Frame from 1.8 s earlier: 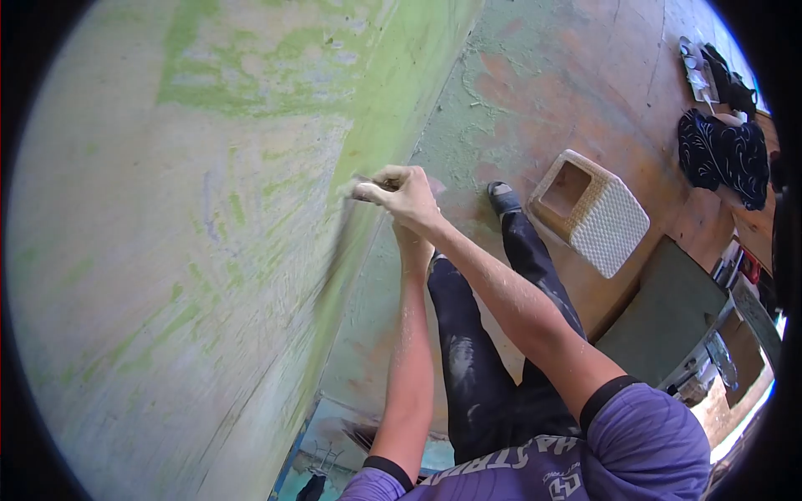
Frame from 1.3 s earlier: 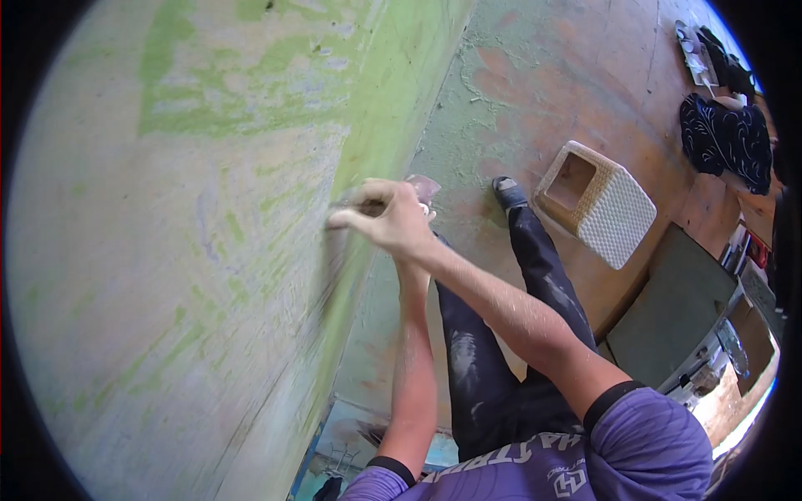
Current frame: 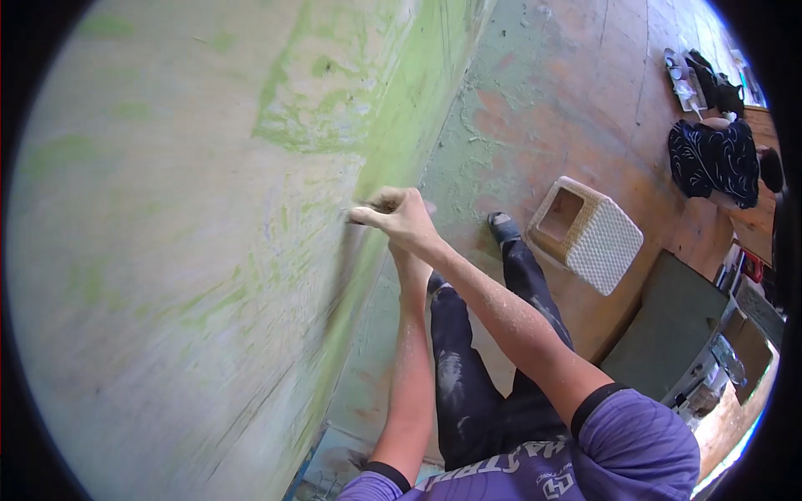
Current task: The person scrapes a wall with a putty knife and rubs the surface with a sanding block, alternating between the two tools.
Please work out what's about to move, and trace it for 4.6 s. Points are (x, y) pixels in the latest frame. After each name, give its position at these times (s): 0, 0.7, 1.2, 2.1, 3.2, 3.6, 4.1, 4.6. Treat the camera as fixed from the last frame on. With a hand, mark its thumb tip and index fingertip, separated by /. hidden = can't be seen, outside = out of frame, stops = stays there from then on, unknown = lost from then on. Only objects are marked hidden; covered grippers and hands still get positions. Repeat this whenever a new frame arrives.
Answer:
paint-stained putty knife: (380, 207) (384, 191) (381, 196) (384, 217) (377, 195) (386, 189) stops
brown sanding block: (429, 208) (438, 200) (428, 196) (427, 229) (437, 212) (442, 204) (446, 201) (439, 195)
left hand: (420, 225)/(412, 210) (430, 215)/(418, 203) (419, 219)/(409, 204) (413, 234)/(414, 222) (423, 225)/(423, 214) (430, 216)/(426, 203) (437, 212)/(438, 197) (434, 197)/(435, 184)
right hand: (353, 212)/(369, 215) (353, 196)/(372, 204) (355, 205)/(370, 202) (358, 223)/(369, 223) (354, 201)/(374, 205) (361, 189)/(380, 191) (362, 192)/(383, 195) (353, 194)/(380, 198)

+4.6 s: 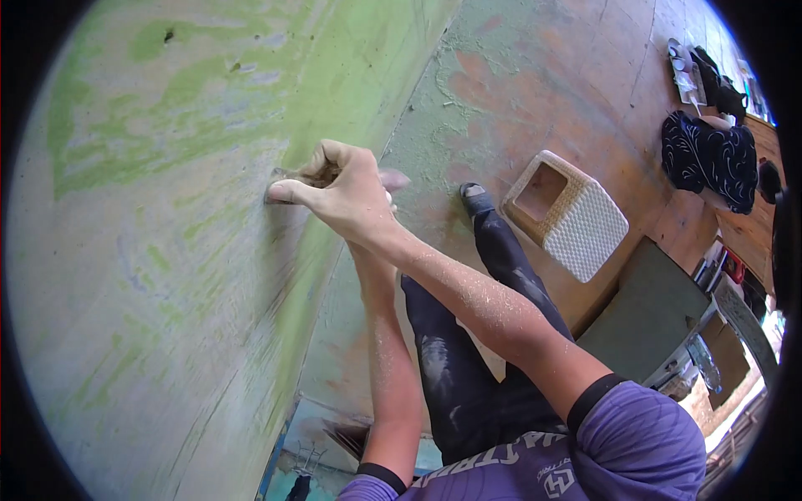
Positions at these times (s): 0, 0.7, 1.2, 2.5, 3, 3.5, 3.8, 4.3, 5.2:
paint-stained putty knife: (318, 179) (242, 92) (422, 437) (601, 396) (417, 200) (353, 183) (343, 192) (348, 194) (354, 207)
brown sanding block: (392, 180) hidden hidden (444, 431) (413, 298) (385, 181) (381, 189) (386, 195) (384, 215)
left hand: (386, 183)/(388, 166) (375, 191)/(384, 167) (471, 428)/(450, 403) (459, 434)/(442, 424) (452, 201)/(437, 184) (375, 187)/(372, 179) (366, 192)/(366, 187) (373, 201)/(373, 194) (367, 218)/(370, 211)
right hand: (275, 187)/(313, 189) (120, 104)/(200, 111) (409, 498)/(418, 451) (568, 391)/(576, 371) (373, 207)/(389, 203) (320, 182)/(337, 184) (308, 187)/(322, 189) (314, 190)/(326, 188) (328, 200)/(341, 197)

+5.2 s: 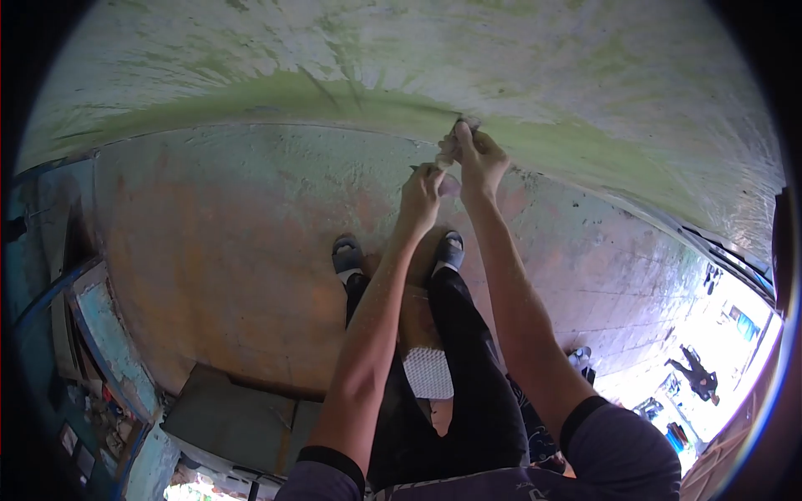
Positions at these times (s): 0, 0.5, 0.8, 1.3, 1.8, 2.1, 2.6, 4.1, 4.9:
paint-stained putty knife: (449, 150) (444, 144) (471, 148) (477, 154) (511, 154) (532, 154) (506, 163) (481, 157) (525, 150)
brown sanding block: (445, 184) (443, 178) (463, 184) (470, 193) (502, 186) (520, 190) (499, 205) (475, 198) (513, 188)
left hand: (440, 167)/(439, 166) (430, 167)/(432, 168) (453, 171)/(454, 170) (463, 177)/(461, 180) (497, 175)/(495, 175) (515, 176)/(513, 178) (494, 186)/(489, 186) (468, 178)/(465, 180) (511, 174)/(502, 170)
right hand: (461, 123)/(458, 135) (457, 114)/(452, 123) (485, 119)/(478, 124) (490, 131)/(486, 142) (531, 132)/(522, 137) (553, 134)/(540, 139) (526, 140)/(519, 147) (495, 137)/(494, 146) (553, 124)/(543, 134)

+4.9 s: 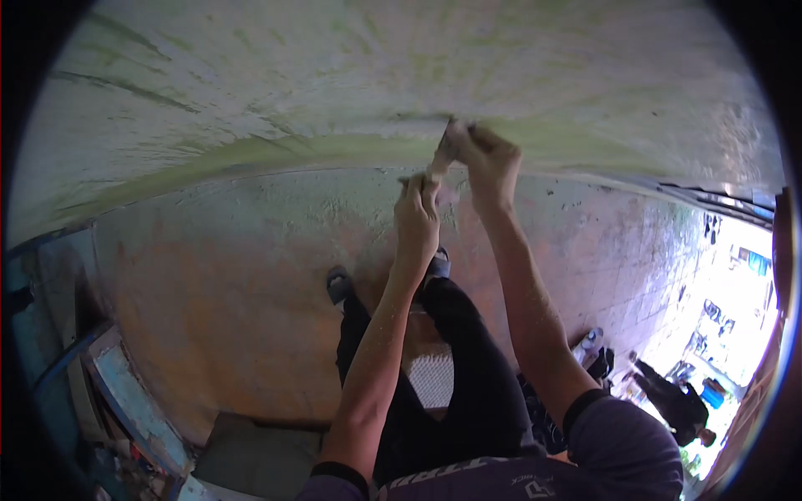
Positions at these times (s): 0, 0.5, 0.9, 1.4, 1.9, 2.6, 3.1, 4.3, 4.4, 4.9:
paint-stained putty knife: (441, 158) (465, 342) (498, 421) (561, 446) (651, 348) (593, 329) (452, 241) (450, 171) (469, 166) (455, 170)
brown sanding block: (442, 193) (432, 395) (391, 463) (283, 443) (433, 482) (485, 433) (453, 285) (436, 185) (446, 180) (440, 191)
left hand: (436, 181)/(430, 180) (446, 370)/(435, 353) (395, 471)/(389, 450) (299, 457)/(216, 413) (420, 496)/(381, 486) (489, 441)/(476, 426) (464, 271)/(459, 262) (455, 187)/(445, 180) (465, 188)/(453, 180) (461, 191)/(451, 186)
right hand: (454, 129)/(453, 139) (451, 365)/(460, 350) (476, 438)/(494, 422) (556, 460)/(558, 434) (659, 337)/(644, 335) (595, 311)/(591, 306) (450, 228)/(451, 225) (460, 147)/(461, 159) (469, 136)/(465, 149) (460, 145)/(461, 154)

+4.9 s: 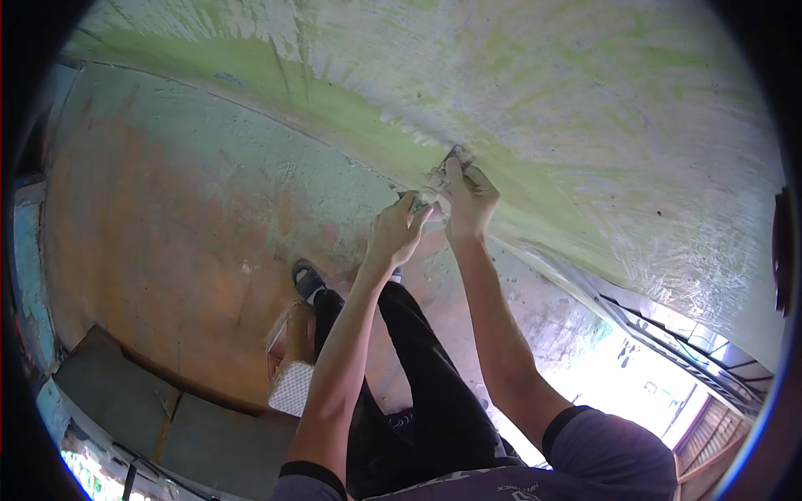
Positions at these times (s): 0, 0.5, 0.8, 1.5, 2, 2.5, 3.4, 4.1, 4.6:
paint-stained putty knife: (435, 184) (448, 179) (430, 172) (410, 168) (404, 180) (459, 185) (422, 186) (408, 180) (396, 176)
brown sanding block: (410, 198) (414, 198) (396, 189) (380, 186) (378, 198) (418, 198) (391, 206) (381, 199) hidden
left hand: (431, 206)/(422, 198) (439, 209)/(422, 205) (419, 197)/(404, 192) (401, 191)/(388, 190) (400, 198)/(388, 200) (445, 208)/(427, 209) (415, 205)/(401, 209) (402, 199)/(387, 206) (387, 196)/(372, 202)
right hand: (454, 163)/(449, 173) (466, 157)/(458, 173) (442, 153)/(442, 178) (424, 145)/(422, 156) (423, 157)/(425, 168) (483, 159)/(474, 168) (444, 163)/(442, 169) (427, 159)/(429, 161) (413, 148)/(415, 156)

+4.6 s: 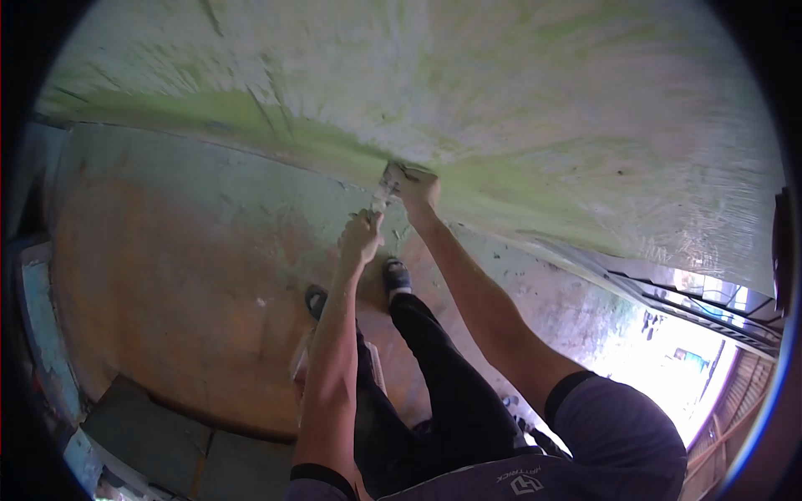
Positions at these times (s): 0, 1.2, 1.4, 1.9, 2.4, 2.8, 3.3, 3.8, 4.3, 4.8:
paint-stained putty knife: (383, 192) (597, 410) (620, 385) (626, 340) (599, 359) (554, 347) (489, 223) (519, 233) (551, 263) (573, 382)
brown sanding block: hidden (332, 478) hidden (703, 305) (478, 446) (483, 405) (479, 351) (459, 366) (463, 376) (466, 428)
left hand: (378, 211)/(366, 219) (360, 493)/(225, 480) unknown
right hand: (394, 164)/(397, 170) (603, 412)/(601, 384) (623, 388)/(620, 365) (629, 336)/(620, 329) (605, 347)/(590, 353) (548, 317)/(544, 324) (475, 180)/(474, 175) (501, 189)/(497, 181) (541, 222)/(543, 241) (563, 356)/(552, 364)

